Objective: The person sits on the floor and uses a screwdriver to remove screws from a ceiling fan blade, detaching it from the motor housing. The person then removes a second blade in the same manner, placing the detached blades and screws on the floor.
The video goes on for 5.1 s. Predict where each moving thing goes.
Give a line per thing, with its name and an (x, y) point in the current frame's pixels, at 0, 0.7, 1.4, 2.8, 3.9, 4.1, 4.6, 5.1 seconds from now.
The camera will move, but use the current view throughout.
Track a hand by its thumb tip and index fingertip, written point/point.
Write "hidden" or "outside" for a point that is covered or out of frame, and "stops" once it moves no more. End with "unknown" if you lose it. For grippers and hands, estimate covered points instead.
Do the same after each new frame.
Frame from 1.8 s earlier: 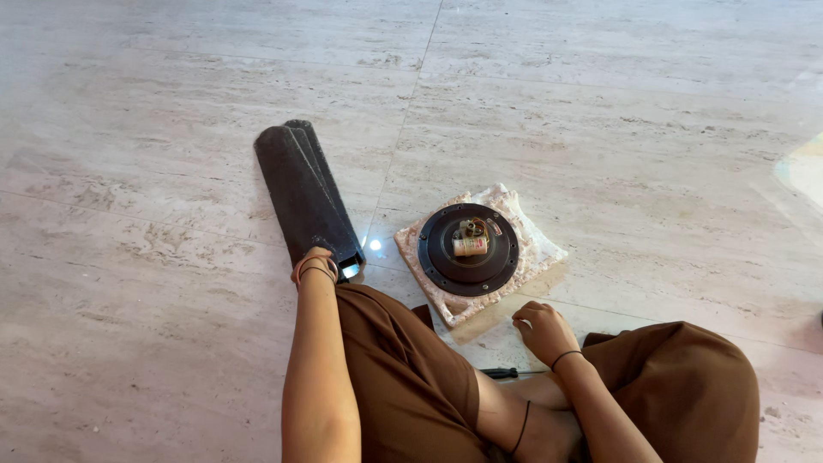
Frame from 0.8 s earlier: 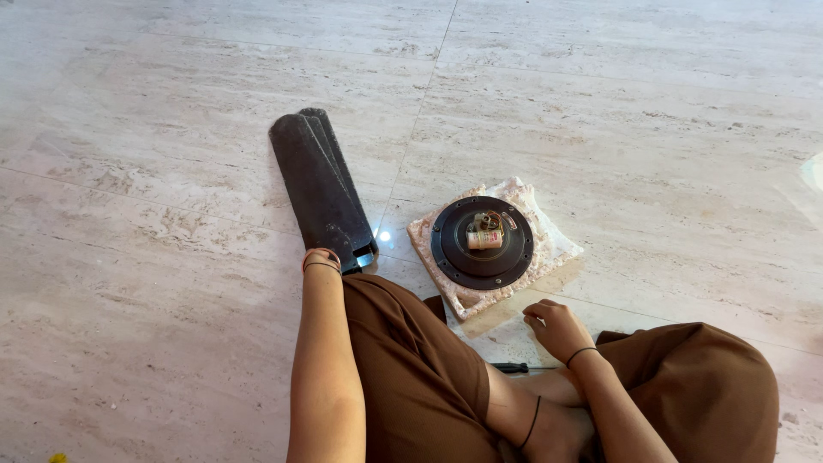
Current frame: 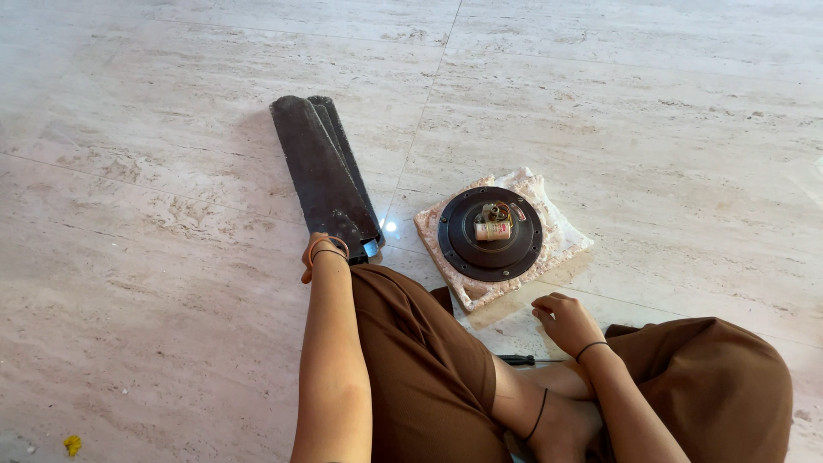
dark metal fan blade: (314, 172) (313, 171) (314, 174) (313, 163) (635, 188) (670, 213) (740, 235) (742, 235)
left hand: (323, 246)/(327, 249) (317, 244)/(321, 242) (312, 250)/(312, 254) (329, 213)/(321, 212) (507, 319)/(508, 281) (518, 310)/(524, 282) (510, 313)/(497, 295) (500, 310)/(497, 305)
right hand: (535, 310)/(534, 303) (538, 310)/(535, 303) (537, 308)/(536, 302) (539, 307)/(537, 302) (612, 268)/(584, 262) (614, 273)/(614, 263) (663, 258)/(672, 256) (661, 259)/(669, 256)

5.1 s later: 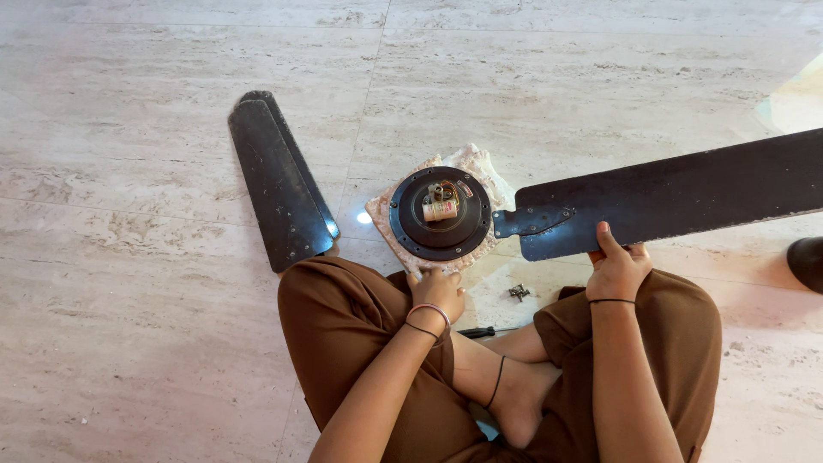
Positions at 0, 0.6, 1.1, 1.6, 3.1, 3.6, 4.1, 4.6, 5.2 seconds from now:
dark metal fan blade: (675, 195) (684, 201) (678, 210) (663, 225) (632, 238) stops
right hand: (605, 225)/(613, 221) (586, 226)/(594, 227) (579, 231)/(589, 236) (574, 236)/(585, 238) (566, 240)/(563, 242) (556, 241)/(550, 247) (530, 274)/(541, 263) (520, 295)/(519, 279) (516, 295)/(516, 287)

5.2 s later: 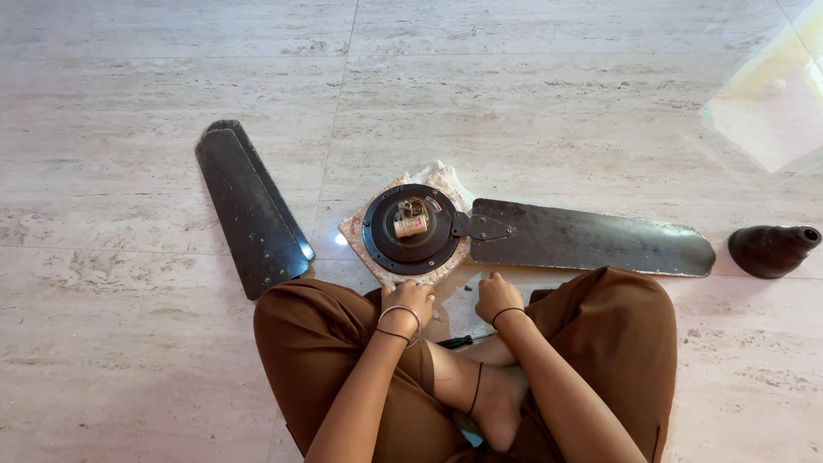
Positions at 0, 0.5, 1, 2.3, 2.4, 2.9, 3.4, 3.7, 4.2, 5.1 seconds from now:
black-handled screwdriver: (468, 340) (468, 340) (468, 340) (461, 315) (459, 314) (451, 313) (459, 294) (465, 286) (482, 267) (486, 267)
left hand: (430, 296)/(432, 297) (430, 296)/(430, 298) (426, 295)/(427, 297) (441, 336)/(445, 327) (446, 327)/(446, 319) (440, 326)/(440, 313) (449, 289)/(449, 287) (436, 262)/(453, 274) (477, 328)/(485, 287) (472, 315)/(476, 303)
right hand: (487, 302)/(487, 294) (485, 298)/(481, 295) (491, 296)/(483, 287) (482, 304)/(481, 270) (481, 304)/(479, 273) (470, 313)/(467, 287) (468, 302)/(466, 291) (472, 297)/(474, 296) (476, 278)/(481, 272) (480, 274)/(486, 270)

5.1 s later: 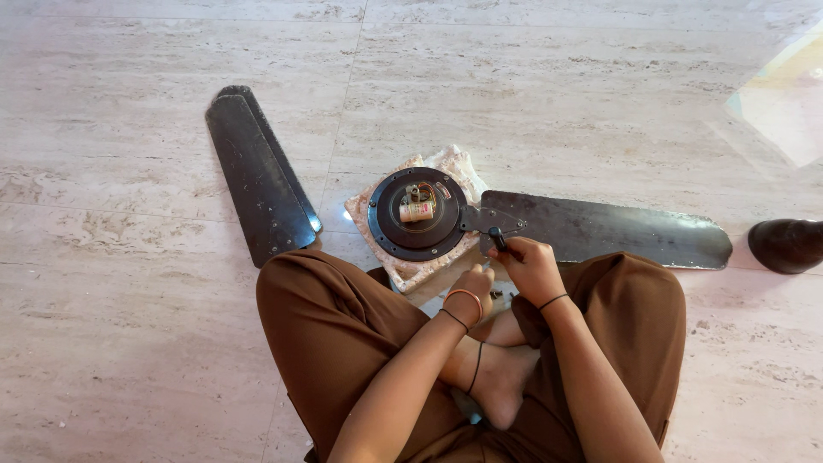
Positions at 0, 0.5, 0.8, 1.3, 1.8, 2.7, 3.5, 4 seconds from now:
dark metal fan blade: (602, 231) (602, 231) (602, 231) (602, 231) (602, 231) (598, 218) (601, 217) (615, 216)
black-handled screwdriver: (499, 244) (498, 256) (505, 259) (505, 266) (509, 255) (549, 220) (493, 221) (481, 223)
left hand: (481, 292)/(486, 281) (463, 285)/(458, 281) (481, 268)/(483, 267) (480, 262)/(475, 257) (475, 255)/(478, 259) (496, 237)/(500, 238) (507, 239)/(507, 236) (500, 242)/(499, 242)
right hand: (492, 252)/(499, 248) (482, 262)/(498, 253) (482, 264)/(488, 260) (484, 268)/(485, 258) (491, 259)/(490, 247) (534, 207)/(534, 206) (485, 208)/(476, 198) (476, 218)/(465, 209)

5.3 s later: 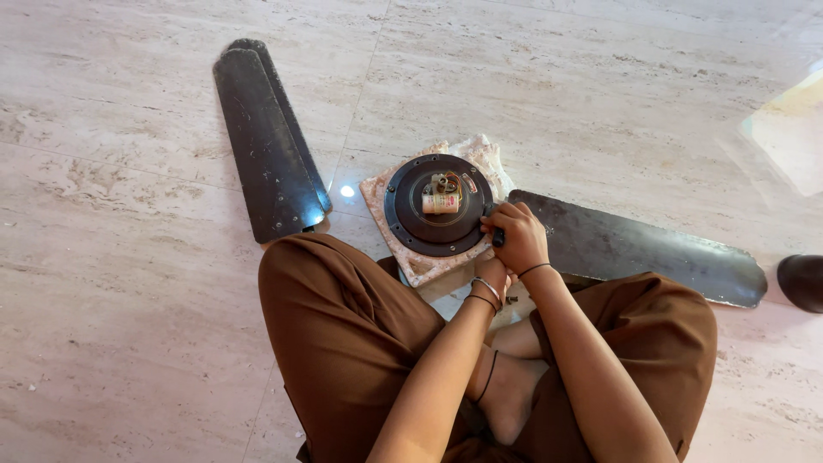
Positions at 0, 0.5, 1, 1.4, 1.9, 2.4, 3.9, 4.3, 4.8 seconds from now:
black-handled screwdriver: (498, 235) (501, 233) (503, 226) (505, 226) (500, 235) (493, 238) (491, 242) (500, 240) (536, 205)
left hand: (511, 241)/(513, 233) (512, 243)/(516, 237) (518, 244)/(520, 243) (521, 255)/(525, 247) (513, 256)/(515, 252) (508, 246)/(509, 246) (484, 271)/(490, 266) stops
right hand: (487, 228)/(484, 223) (490, 227)/(485, 218) (495, 222)/(488, 214) (499, 225)/(488, 213) (495, 230)/(486, 221) (492, 235)/(481, 220) (487, 230)/(484, 224) (493, 227)/(486, 219) (528, 209)/(528, 197)

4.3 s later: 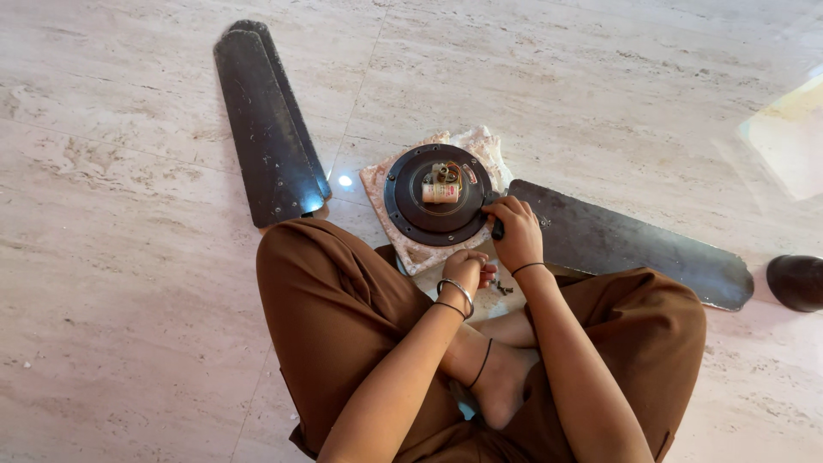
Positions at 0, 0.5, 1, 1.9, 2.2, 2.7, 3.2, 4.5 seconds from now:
black-handled screwdriver: (498, 229) (534, 194) (518, 196) (511, 200) (507, 201) (513, 206) (501, 193) (494, 192)
left hand: (480, 261)/(487, 257) (480, 263)/(486, 259) (480, 262)/(486, 259) (477, 242)/(478, 239) (522, 204)/(505, 187) (517, 196)/(509, 190) (496, 203)/(491, 176) (491, 203)/(475, 161)
right hand: (491, 216)/(485, 207) (527, 199)/(527, 187) (507, 202)/(510, 187) (508, 208)/(509, 194) (506, 207)/(509, 210) (511, 213)/(509, 183) (521, 212)/(507, 183) (508, 204)/(499, 180)

